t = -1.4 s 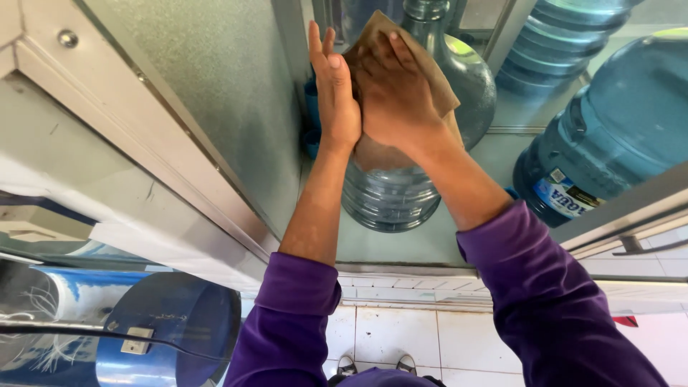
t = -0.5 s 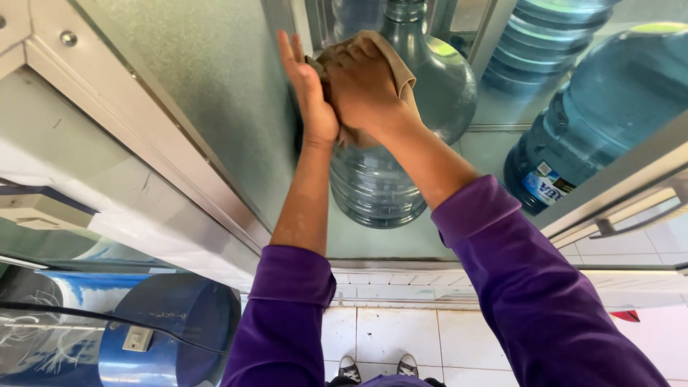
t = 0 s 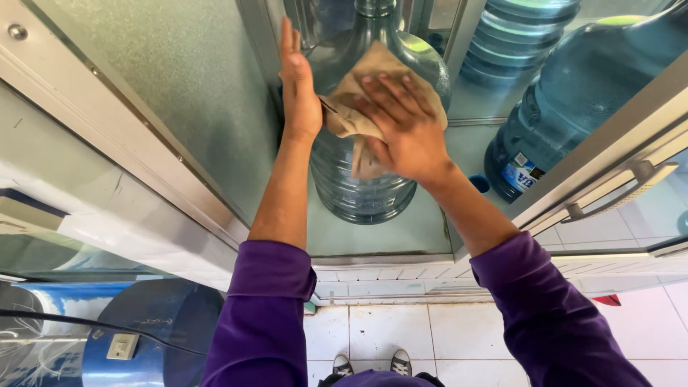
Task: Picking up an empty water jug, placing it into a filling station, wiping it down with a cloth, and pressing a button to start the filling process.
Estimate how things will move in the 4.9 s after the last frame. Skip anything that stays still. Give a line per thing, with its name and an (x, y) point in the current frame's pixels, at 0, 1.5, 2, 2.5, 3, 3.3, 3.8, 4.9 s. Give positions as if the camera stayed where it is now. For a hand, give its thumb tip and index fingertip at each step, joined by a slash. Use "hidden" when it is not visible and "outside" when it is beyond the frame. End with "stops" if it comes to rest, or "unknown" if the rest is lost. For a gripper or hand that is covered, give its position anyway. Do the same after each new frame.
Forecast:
tan wiping cloth: (378, 108) (434, 80) (397, 154) (372, 178) (362, 183) (338, 175) (336, 169) (368, 180)
left hand: (293, 64)/(285, 22) (362, 81)/(346, 54) (375, 89)/(342, 50) stops
right hand: (364, 132)/(355, 97) (441, 54)/(434, 57) (383, 181)/(405, 149) (364, 191)/(347, 176) (326, 189)/(315, 173) (309, 179)/(302, 166) (318, 174)/(296, 157) (341, 194)/(327, 177)

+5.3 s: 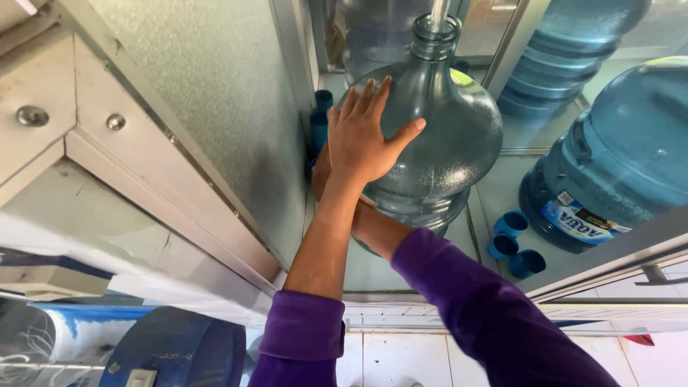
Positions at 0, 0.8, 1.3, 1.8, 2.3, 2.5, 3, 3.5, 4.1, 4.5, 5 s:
tan wiping cloth: (363, 200) (402, 211) (414, 219) (419, 218) (453, 208) (479, 186) (489, 167) (467, 193) (459, 221) (492, 179) (490, 176)
right hand: (382, 218)/(328, 199) (373, 225)/(351, 206) (407, 241)/(398, 222) (419, 237)/(419, 211) (446, 202)/(462, 186) (468, 168)/(481, 164) (489, 153)/(491, 141) (452, 182)/(469, 164) (452, 228)/(446, 207) (472, 177)/(478, 163) (487, 135)/(483, 128)

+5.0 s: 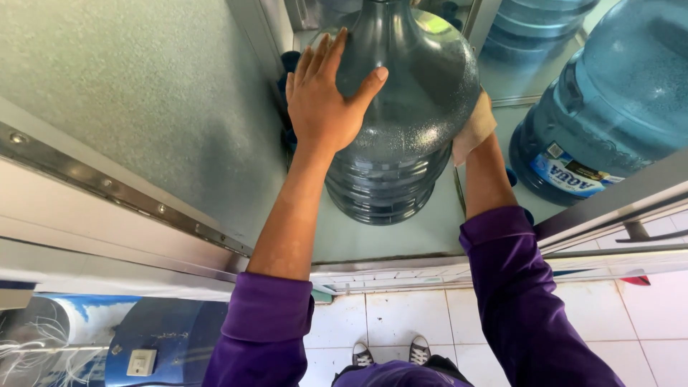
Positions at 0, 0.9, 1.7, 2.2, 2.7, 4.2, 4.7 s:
tan wiping cloth: (474, 127) (438, 191) (465, 148) (467, 155) (438, 209) (451, 184) (437, 215)
right hand: (467, 81)/(465, 73) (414, 193)/(405, 199) (438, 141)/(452, 130) (458, 125)/(452, 121) (419, 214)/(412, 219) (459, 135)/(448, 134) (427, 218)/(416, 217)

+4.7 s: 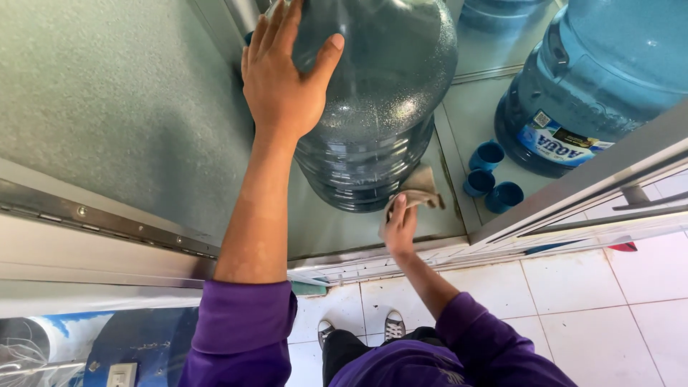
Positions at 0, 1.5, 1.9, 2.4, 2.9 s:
tan wiping cloth: (415, 193) (426, 169) (391, 181) (341, 189) (342, 188)
left hand: (336, 40)/outside (322, 41)/(294, 11) (320, 39)/(297, 20) (324, 37)/(295, 10) (331, 40)/(299, 6)
right hand: (404, 197)/(394, 197) (407, 184)/(401, 166) (368, 198)/(381, 178) (322, 207)/(311, 180) (328, 183)/(306, 160)

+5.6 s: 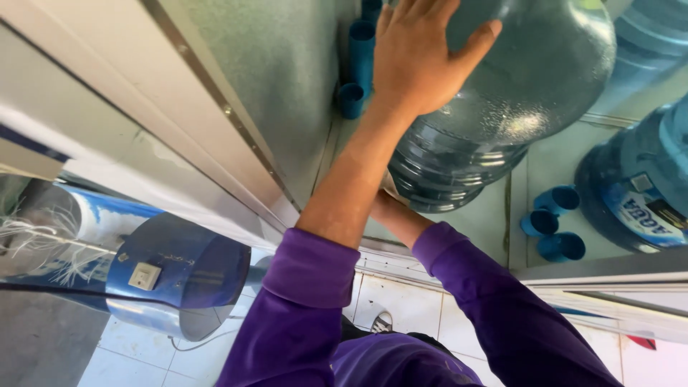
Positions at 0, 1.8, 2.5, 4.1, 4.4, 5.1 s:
tan wiping cloth: (389, 187) (450, 224) (446, 216) (388, 228) (372, 224) (360, 149)
left hand: (494, 29)/outside (442, 42)/outside (419, 237)/(419, 216) (344, 219)/(375, 208) (369, 213)/(375, 212) (359, 136)/(380, 128)
right hand: (365, 188)/(352, 166) (459, 233)/(455, 229) (451, 243)/(435, 219) (510, 174)/(481, 182) (567, 11)/outside (550, 10)/outside

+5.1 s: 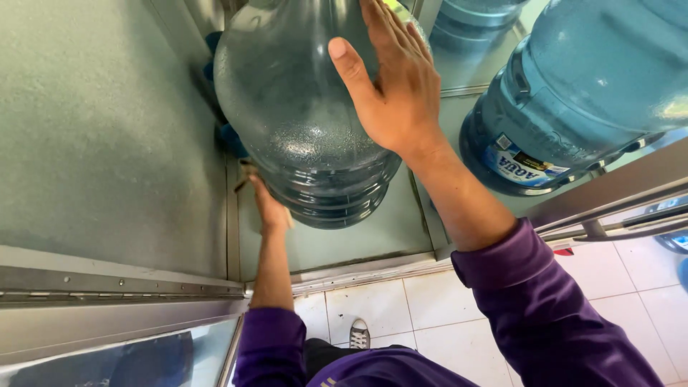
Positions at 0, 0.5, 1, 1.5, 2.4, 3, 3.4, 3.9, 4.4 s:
tan wiping cloth: (260, 191) (266, 201) (317, 223) (259, 187) (267, 192) (298, 223) (272, 192) (282, 205) (291, 209)
left hand: (252, 180)/(273, 162) (260, 192)/(272, 178) (350, 219)/(344, 211) (253, 177)/(272, 170) (254, 187)/(272, 167) (317, 229)/(282, 203) (244, 181)/(266, 168) (290, 208)/(303, 207) (302, 218)/(297, 206)
right hand: (341, 48)/outside (336, 39)/(351, 1) (346, 42)/(358, 15) (348, 44)/(366, 1) (350, 39)/outside (351, 39)/outside stops

